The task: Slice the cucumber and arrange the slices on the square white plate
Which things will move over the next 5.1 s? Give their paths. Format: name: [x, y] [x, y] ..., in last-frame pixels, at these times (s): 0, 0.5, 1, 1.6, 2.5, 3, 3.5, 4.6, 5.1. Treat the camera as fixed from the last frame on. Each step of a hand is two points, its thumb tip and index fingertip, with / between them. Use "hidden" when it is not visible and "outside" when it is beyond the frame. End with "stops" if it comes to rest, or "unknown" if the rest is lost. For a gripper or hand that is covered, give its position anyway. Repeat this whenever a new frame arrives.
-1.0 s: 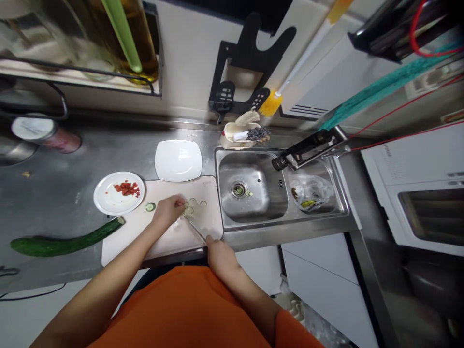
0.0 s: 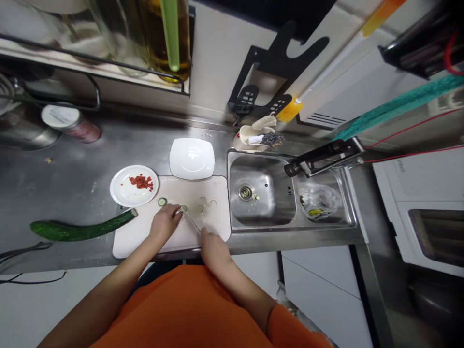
black-handled kitchen knife: [194, 224] [193, 222] [196, 226] [197, 228] [223, 204] [223, 202] [224, 198] stops
square white plate: [192, 159] [192, 159] [192, 159] [192, 159] [192, 159] [192, 158] [193, 159] [192, 201] [192, 201]
thin cucumber slice: [183, 208] [184, 208] [184, 208] [163, 201] hidden hidden [163, 201] stops
left hand: [180, 211]/[181, 208] [180, 211]/[182, 208] [181, 210]/[182, 209] [161, 203]/[159, 204] [166, 201]/[166, 194] [173, 174]/[169, 172] [175, 172]/[172, 171] [173, 220]/[169, 222] [159, 205]/[158, 199]
right hand: [210, 239]/[204, 236] [209, 239]/[202, 236] [216, 245]/[208, 241] [217, 245]/[209, 239] [222, 223]/[222, 207] [220, 221]/[219, 207] [218, 172]/[214, 170] [218, 215]/[217, 210] [218, 214]/[218, 209]

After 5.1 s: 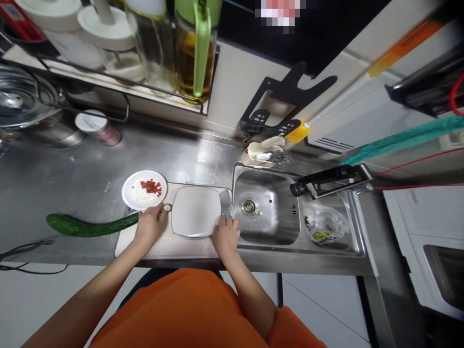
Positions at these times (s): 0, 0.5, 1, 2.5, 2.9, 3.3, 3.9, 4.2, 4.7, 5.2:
thin cucumber slice: [167, 207] [168, 207] [193, 212] [200, 191] stops
left hand: [164, 211]/[163, 205] [166, 211]/[166, 209] [193, 214]/[191, 213] [197, 189]/[198, 190] [197, 189]/[198, 186] [197, 189]/[198, 188] [197, 189]/[197, 189] [177, 189]/[177, 187] [166, 210]/[166, 206] [164, 211]/[164, 211]
right hand: [220, 226]/[220, 221] [217, 225]/[217, 217] [196, 213]/[193, 212] [204, 194]/[202, 196] [203, 195]/[202, 195] [201, 201]/[199, 193] [200, 201]/[199, 194] [203, 205]/[201, 200] [200, 215]/[196, 217] [197, 217]/[193, 218]

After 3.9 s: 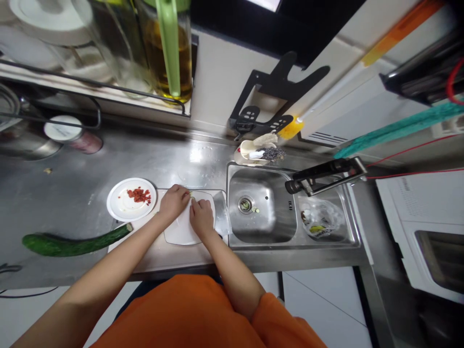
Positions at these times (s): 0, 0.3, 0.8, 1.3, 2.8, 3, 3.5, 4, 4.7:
thin cucumber slice: hidden hidden [159, 215] [158, 216] [183, 216] [188, 216] [191, 200] stops
left hand: [188, 194]/[188, 193] [166, 197]/[167, 194] [156, 218]/[157, 214] [155, 220]/[155, 219] [181, 210]/[182, 216] [186, 214]/[187, 215] [189, 201]/[187, 200] [188, 199]/[187, 198] [186, 199]/[186, 196]
right hand: [193, 206]/[192, 198] [196, 210]/[193, 204] [193, 221]/[190, 223] [190, 224]/[187, 225] [188, 215]/[187, 217] [193, 215]/[192, 217] [197, 199]/[195, 201] [197, 194]/[195, 197] [196, 192]/[195, 195]

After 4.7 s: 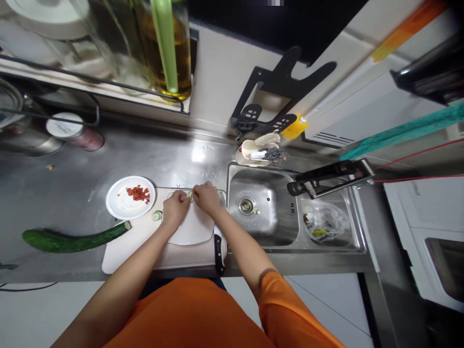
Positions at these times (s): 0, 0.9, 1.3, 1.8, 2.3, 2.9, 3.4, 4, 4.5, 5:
thin cucumber slice: [157, 216] [157, 216] [157, 216] [157, 216] [156, 215] [184, 221] [196, 222] [204, 217] [207, 213] [209, 213]
left hand: [186, 199]/[186, 196] [166, 204]/[167, 203] [150, 220]/[150, 215] [151, 220]/[151, 218] [154, 221]/[154, 220] [179, 216]/[181, 218] [194, 224]/[195, 222] [202, 216]/[200, 216] stops
right hand: [196, 192]/[195, 195] [202, 203]/[201, 204] [195, 226]/[193, 227] [190, 229]/[189, 230] [187, 227]/[184, 227] [188, 221]/[186, 223] [199, 222]/[198, 223] [211, 214]/[208, 215] [212, 211]/[210, 212] [214, 216]/[213, 214]

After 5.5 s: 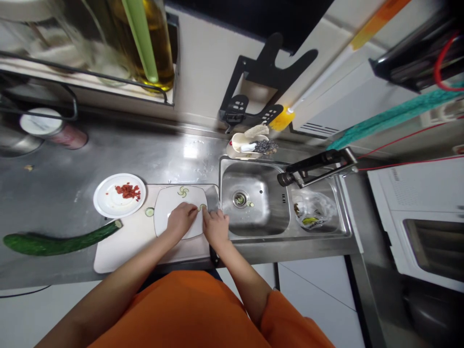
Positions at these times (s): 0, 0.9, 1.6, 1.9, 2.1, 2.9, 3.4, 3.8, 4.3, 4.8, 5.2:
thin cucumber slice: [149, 212] [149, 212] [150, 212] [150, 212] [149, 212] [149, 212] [149, 212] [149, 213] [162, 221] [185, 224] [198, 220]
left hand: [196, 210]/[197, 211] [144, 216]/[144, 209] [147, 215]/[146, 214] [146, 216]/[147, 215] [146, 217]/[145, 217] [146, 216]/[146, 216] [146, 217]/[146, 217] [147, 219]/[149, 214] [160, 225]/[160, 218] [184, 220]/[185, 221] [196, 219]/[195, 215]
right hand: [206, 217]/[204, 205] [196, 223]/[195, 222] [187, 230]/[187, 233] [184, 230]/[184, 232] [183, 230]/[182, 231] [177, 229]/[174, 229] [176, 229]/[173, 229] [176, 230]/[173, 229] [172, 226]/[171, 221] [191, 224]/[189, 226] [202, 223]/[200, 223]

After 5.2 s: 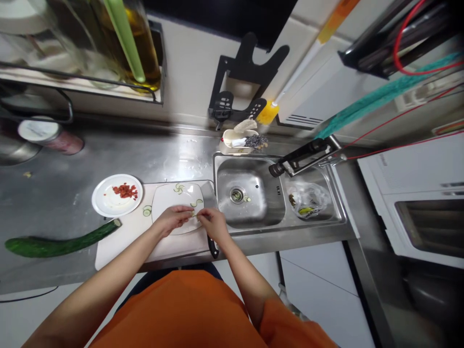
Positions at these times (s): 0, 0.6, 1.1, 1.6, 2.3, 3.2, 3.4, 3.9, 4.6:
thin cucumber slice: [195, 214] [198, 203] stops
thin cucumber slice: [147, 211] [147, 211] [147, 211] [147, 211] hidden [149, 212] [166, 217] [177, 221] [179, 226]
left hand: [193, 212]/[193, 210] [193, 201]/[193, 201] [193, 199]/[194, 200] [194, 199]/[194, 199] [149, 209]/[148, 209] [148, 216]/[147, 215] [162, 217]/[161, 217] [173, 219]/[175, 220] [174, 231]/[179, 228]
right hand: [199, 216]/[197, 216] [202, 206]/[201, 205] [202, 204]/[200, 205] [201, 204]/[199, 205] [202, 220]/[200, 222] [184, 224]/[181, 224] [174, 218]/[172, 214] [182, 218]/[178, 218] [183, 222]/[182, 226]

